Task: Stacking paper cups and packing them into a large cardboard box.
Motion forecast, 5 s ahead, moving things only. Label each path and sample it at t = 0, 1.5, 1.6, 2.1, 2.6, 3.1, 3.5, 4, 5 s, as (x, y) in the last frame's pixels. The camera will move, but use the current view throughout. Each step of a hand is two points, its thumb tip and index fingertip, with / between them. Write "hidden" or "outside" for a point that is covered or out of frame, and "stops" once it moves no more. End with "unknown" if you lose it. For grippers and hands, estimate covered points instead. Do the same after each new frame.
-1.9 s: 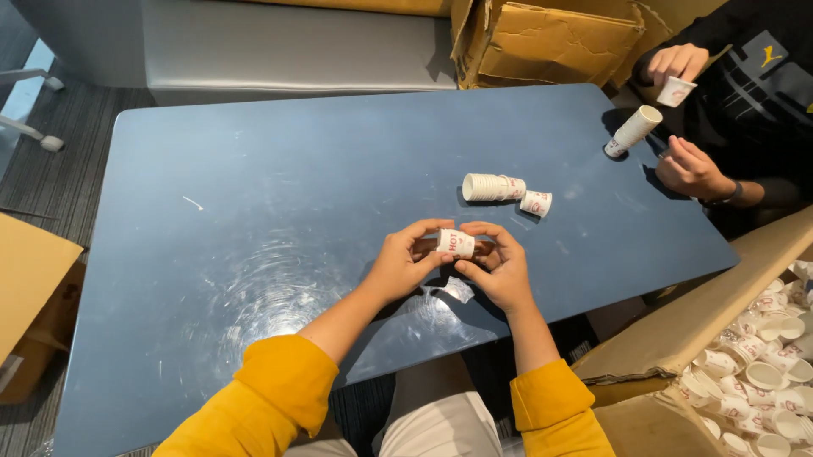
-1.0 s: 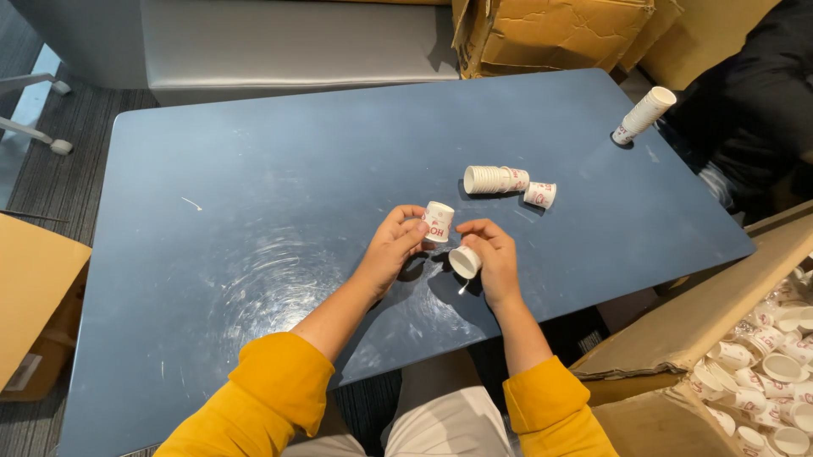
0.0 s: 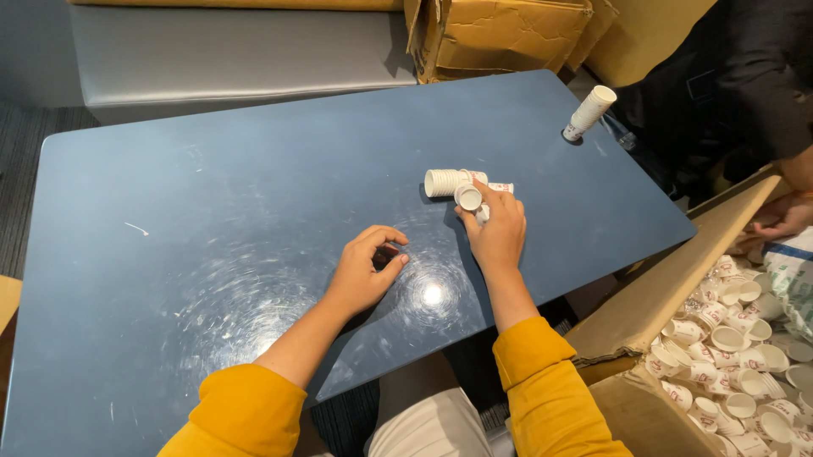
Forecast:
white paper cup with red print: (469, 198) (478, 225) (478, 225) (478, 225) (478, 225) (393, 235) (317, 273) (314, 286) (310, 298)
white paper cup with red print: (483, 213) (316, 292) (317, 292) (314, 301) (314, 301) (314, 301) (314, 301) (314, 301) hidden
left hand: (405, 256)/(404, 242) (329, 311)/(314, 280) (330, 315)/(311, 283) (294, 272)/(286, 246) (271, 262)/(282, 250) (287, 259)/(288, 246) (311, 279)/(309, 251) (308, 292)/(307, 272) (289, 278)/(294, 271)
right hand: (456, 209)/(475, 186) (332, 293)/(325, 269) (333, 294)/(324, 270) (458, 229)/(472, 210) (467, 230)/(481, 218) (410, 241)/(408, 219) (332, 284)/(337, 247) (332, 294)/(324, 265) (346, 285)/(344, 257)

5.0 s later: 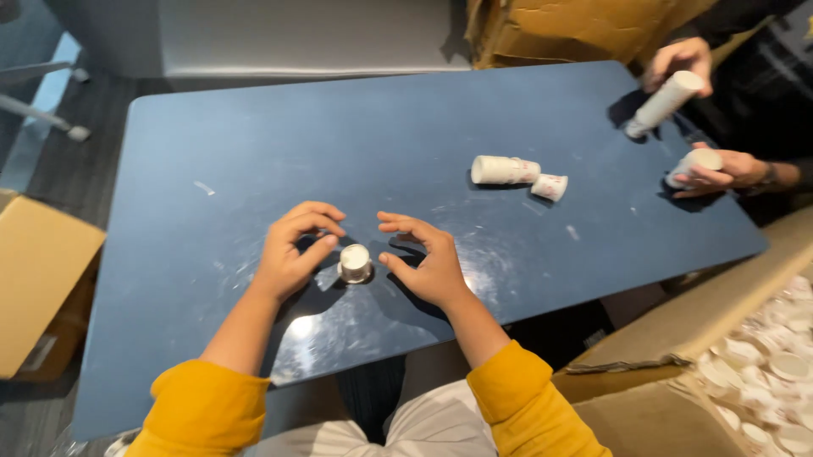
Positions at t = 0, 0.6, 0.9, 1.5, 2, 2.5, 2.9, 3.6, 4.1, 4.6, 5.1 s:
white paper cup with red print: (549, 187) (545, 187) (540, 190) (359, 219) (356, 226) (355, 243) (355, 252) (353, 269) (351, 263) stops
stack of nested white paper cups: (504, 170) (504, 170) (504, 170) (504, 170) (504, 170) (504, 170) (504, 170) (504, 170) (504, 170) (497, 172) (472, 184)
left hand: (333, 241)/(338, 235) (316, 225)/(321, 225) (318, 224)/(320, 221) (346, 235)/(345, 205) (344, 229)/(345, 201) (347, 240)/(350, 220) (347, 246)/(350, 233) (351, 269)/(347, 257) (333, 238)/(335, 227) (327, 227)/(329, 222) (363, 230)/(354, 222)
right hand: (385, 254)/(386, 226) (527, 198)/(549, 174) (523, 191)/(550, 184) (369, 225)/(367, 202) (366, 244)/(372, 207) (364, 251)/(366, 220) (364, 263)/(362, 236) (362, 277)/(357, 257) (491, 181)/(507, 158) (480, 185)/(498, 164) (465, 201)/(468, 167)

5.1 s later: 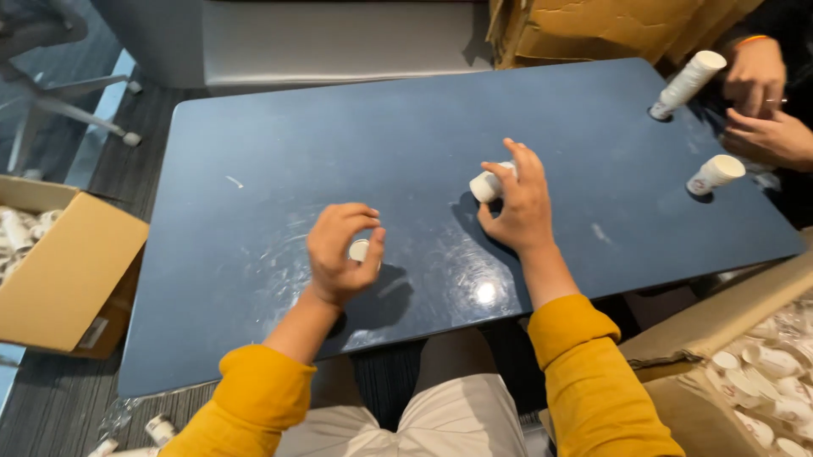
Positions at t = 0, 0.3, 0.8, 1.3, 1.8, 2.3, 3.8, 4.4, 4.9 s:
white paper cup with red print: hidden hidden (506, 176) (511, 176) (562, 172) (584, 173) (378, 212) (403, 204) (405, 210)
left hand: (380, 224)/(372, 215) (505, 201)/(478, 156) (503, 198)/(491, 169) (505, 201)/(495, 174) (512, 207)/(497, 174) (489, 218)/(493, 199) (368, 242)/(360, 203) (370, 271)/(367, 212) (369, 261)/(373, 219)
right hand: (486, 200)/(489, 166) (482, 203)/(518, 152) (517, 198)/(535, 147) (512, 179)/(522, 157) (572, 169)/(574, 155) (596, 175)/(598, 162) (387, 220)/(395, 189) (403, 216)/(414, 188) (409, 218)/(416, 193)

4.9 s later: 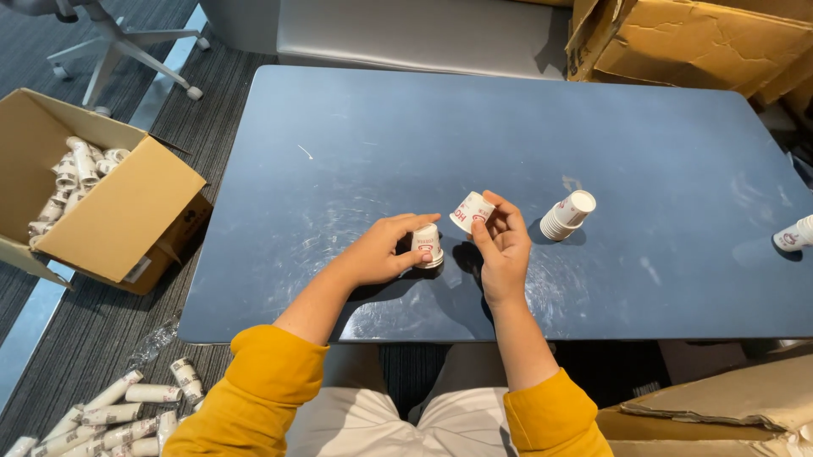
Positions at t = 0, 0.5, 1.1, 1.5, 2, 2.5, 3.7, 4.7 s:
white paper cup with red print: (473, 212) (485, 237) (473, 216) (481, 211) (469, 216) (436, 226) (428, 241) (429, 231)
left hand: (428, 257)/(439, 215) (423, 259)/(439, 211) (434, 257)/(441, 201) (426, 246)/(434, 205) (434, 262)/(441, 211) (430, 233)/(436, 203) (426, 244)/(421, 225) (427, 242)/(418, 218)
right hand: (477, 221)/(487, 196) (491, 244)/(499, 220) (464, 230)/(501, 194) (479, 221)/(507, 194) (473, 225)/(483, 204) (449, 230)/(451, 204) (440, 240)/(432, 219) (443, 248)/(440, 222)

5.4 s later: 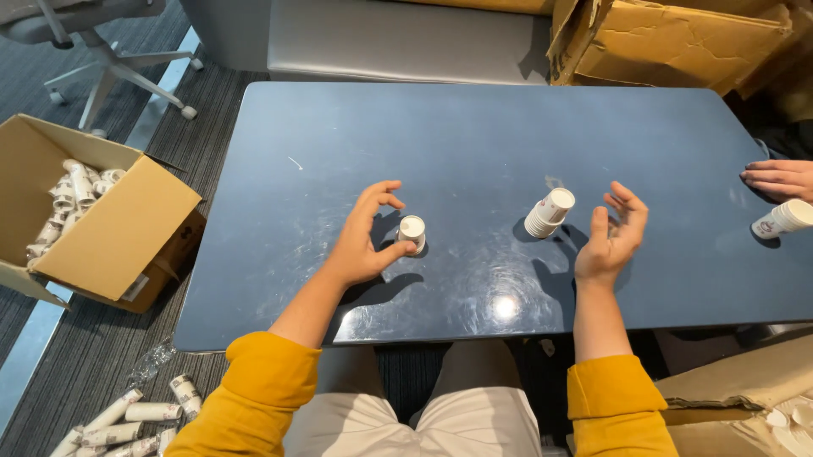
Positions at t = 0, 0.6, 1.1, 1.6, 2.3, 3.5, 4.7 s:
stack of nested white paper cups: (549, 213) (535, 211) (535, 217) (530, 217) (530, 217) (530, 217) (539, 219)
white paper cup with red print: (555, 204) (540, 202) (565, 199) (558, 206) (423, 204) (411, 217) (408, 234)
left hand: (413, 248)/(399, 211) (535, 235)/(518, 181) (546, 233)/(531, 194) (509, 220)/(502, 180) (407, 223)/(412, 185) (401, 213)/(400, 207) (512, 259)/(522, 223)
right hand: (602, 206)/(620, 190) (529, 214)/(547, 188) (558, 206)/(583, 184) (559, 215)/(584, 189) (437, 216)/(449, 176) (418, 229)/(422, 203) (532, 220)/(555, 198)

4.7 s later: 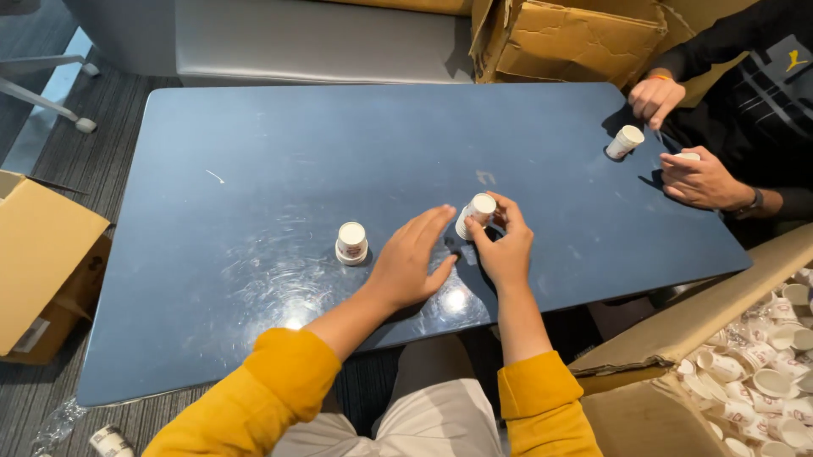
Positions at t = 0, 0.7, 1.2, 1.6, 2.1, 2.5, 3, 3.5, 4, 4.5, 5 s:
stack of nested white paper cups: (475, 217) (469, 224) (456, 229) (456, 229) (456, 229) (456, 229) (456, 229) (456, 229) (456, 229) (465, 226) (468, 232)
white paper cup with red print: (480, 209) (475, 218) (489, 220) (354, 209) (356, 210) (353, 214) (350, 233) (348, 245) (349, 249) (352, 241) (352, 241)
white paper cup with red print: hidden hidden hidden hidden hidden hidden hidden hidden (467, 219) (470, 219) (496, 219)
left hand: (453, 259)/(458, 223) (477, 236)/(466, 204) (450, 237)/(439, 193) (340, 231)/(335, 198) (349, 237)/(339, 190) (345, 226)/(343, 191) (336, 233)/(352, 206) (340, 235)/(352, 222) (345, 239)/(351, 232) (446, 268)/(441, 223) (475, 252)/(460, 212)
right hand: (469, 218)/(488, 195) (467, 226)/(487, 203) (477, 223)/(506, 209) (363, 218)/(364, 187) (375, 217)/(376, 195) (373, 221)/(372, 201) (363, 230)/(360, 215) (361, 243)/(359, 233) (359, 249)/(358, 235) (463, 225)/(478, 199) (494, 224)/(507, 198)

